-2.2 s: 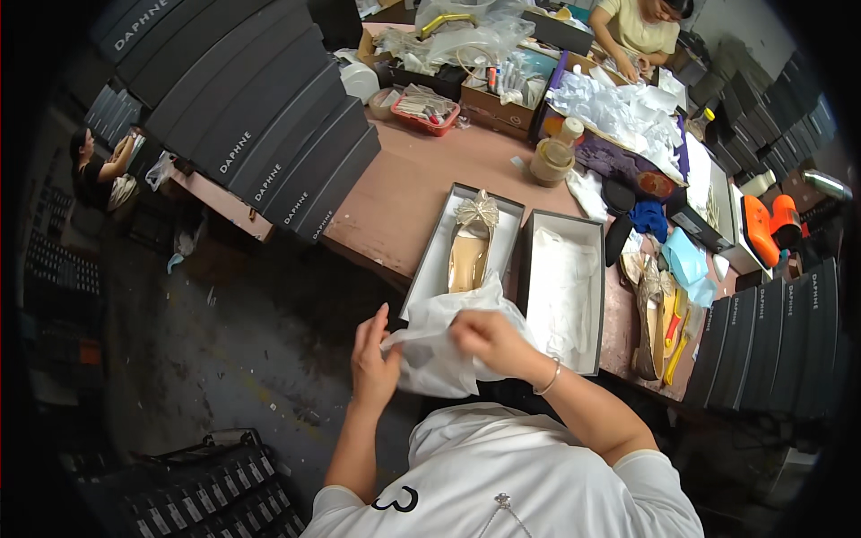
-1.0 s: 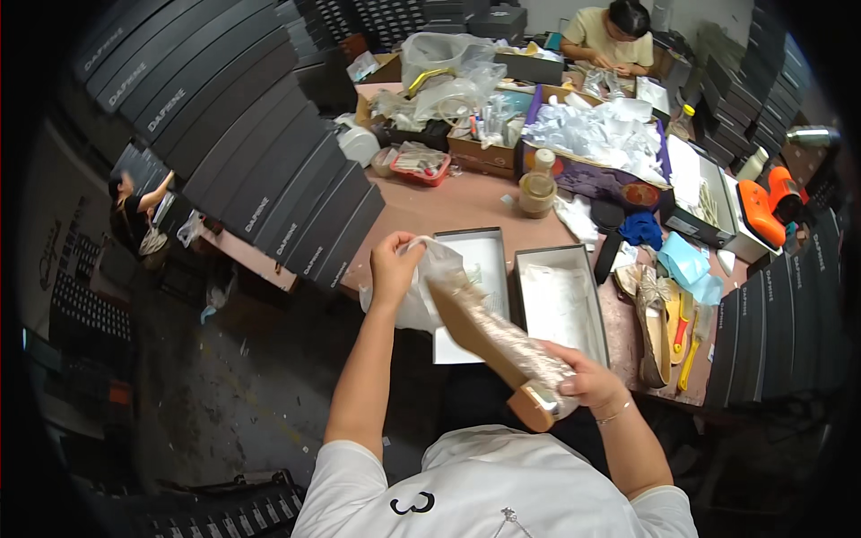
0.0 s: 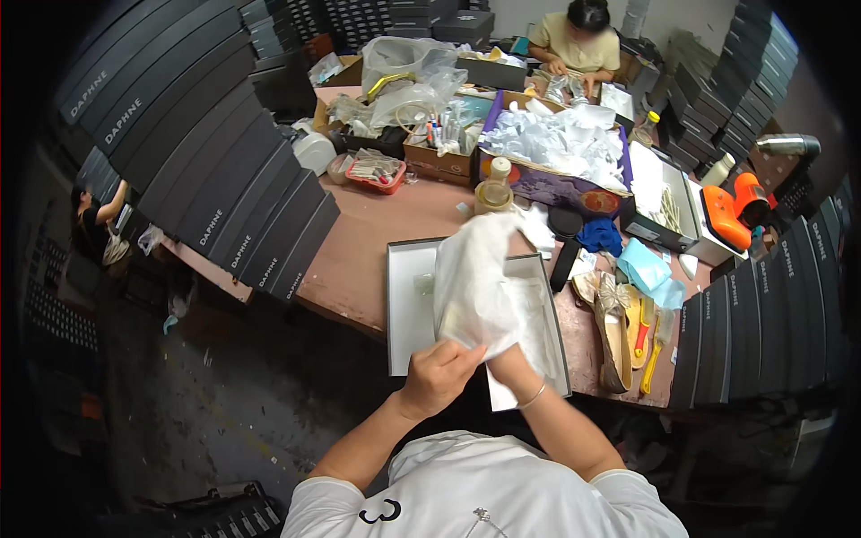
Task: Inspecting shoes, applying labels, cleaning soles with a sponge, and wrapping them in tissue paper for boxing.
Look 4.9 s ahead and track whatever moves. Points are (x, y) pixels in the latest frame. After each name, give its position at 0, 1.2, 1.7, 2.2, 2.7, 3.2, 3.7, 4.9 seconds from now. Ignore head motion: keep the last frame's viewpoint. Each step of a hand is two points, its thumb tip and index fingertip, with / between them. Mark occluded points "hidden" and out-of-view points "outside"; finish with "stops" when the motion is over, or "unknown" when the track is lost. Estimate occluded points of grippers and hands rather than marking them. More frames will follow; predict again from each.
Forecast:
gold flat shoe with bow: (478, 289) (415, 304) stops
gold flat shoe with bow: (612, 334) (612, 334) (612, 334) (612, 334) (596, 353) (521, 357) (528, 334) (628, 333)
white translucent shoe bag: (478, 282) (413, 299) stops
white translucent shoe bag: (535, 320) (535, 320) (516, 304) (447, 249) (500, 271) (476, 281) (511, 267) (631, 337)
white tissue paper sheet: hidden hidden hidden (535, 331) (535, 331) (535, 331) (535, 331) (507, 335)
left hand: (469, 363)/(482, 350) (411, 359)/(422, 364) (465, 326)/(473, 322) (375, 241)/(368, 211) (493, 247)/(489, 247) (415, 307)/(419, 291) (470, 289)/(480, 267) (484, 348)/(490, 342)
right hand: (483, 319)/(474, 299) (423, 356)/(416, 334) (497, 345)/(495, 342) (574, 358)/(585, 340) (608, 415)/(601, 386) (540, 393)/(528, 369) (578, 355)/(540, 348) (564, 366)/(570, 339)

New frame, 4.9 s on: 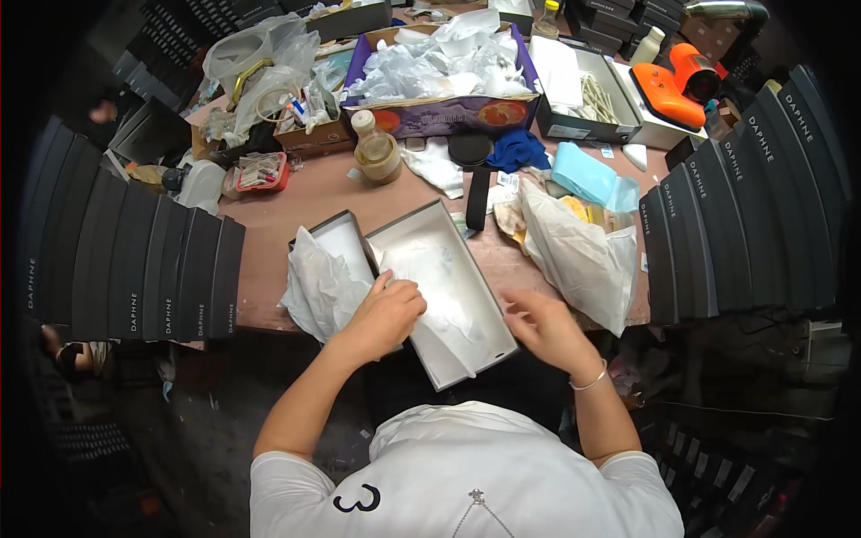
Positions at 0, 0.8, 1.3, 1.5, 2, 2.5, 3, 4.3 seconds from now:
white tissue paper sheet: (437, 296) (480, 258) (480, 273) (479, 274) (398, 269) (338, 319) (444, 277) (446, 288)
small white printed label: hidden (450, 259) (436, 322) (455, 323) hidden hidden hidden (424, 284)
left hand: (412, 322)/(417, 314) (455, 312)/(438, 272) (432, 273)/(440, 255) (439, 328)/(454, 314) (380, 317)/(381, 288) (265, 343)/(272, 331) (324, 340)/(326, 323) (398, 304)/(387, 291)
right hand: (501, 323)/(500, 290) (492, 277)/(486, 264) (512, 283)/(507, 269) (510, 284)/(504, 272) (424, 327)/(417, 298) (456, 308)/(444, 281) (586, 233)/(575, 205) (496, 293)/(500, 264)

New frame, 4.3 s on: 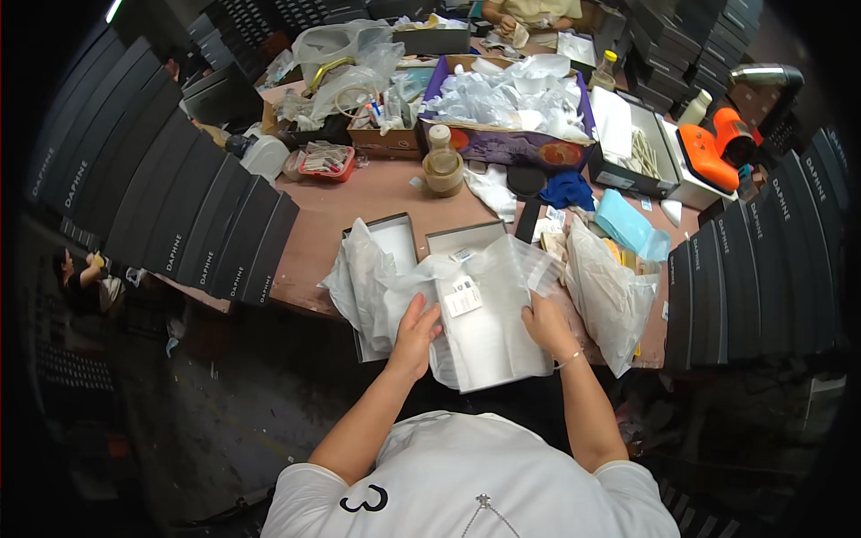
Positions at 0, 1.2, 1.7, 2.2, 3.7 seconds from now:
gold flat shoe with bow: (370, 285) (337, 305) (316, 332) (343, 349) (473, 300)
white translucent shoe bag: (363, 285) (342, 292) (331, 326) (350, 348) (479, 294)
white tissue paper sheet: (478, 307) (517, 299) stops
left hand: (436, 308)/(425, 296) (326, 292)/(320, 291) (289, 316)/(283, 312) (329, 345)/(359, 320) (481, 374)/(479, 364)
right hand: (525, 315)/(533, 289) (357, 331)/(352, 267) (344, 270)/(319, 268) (357, 329)/(340, 338) (458, 364)/(451, 340)

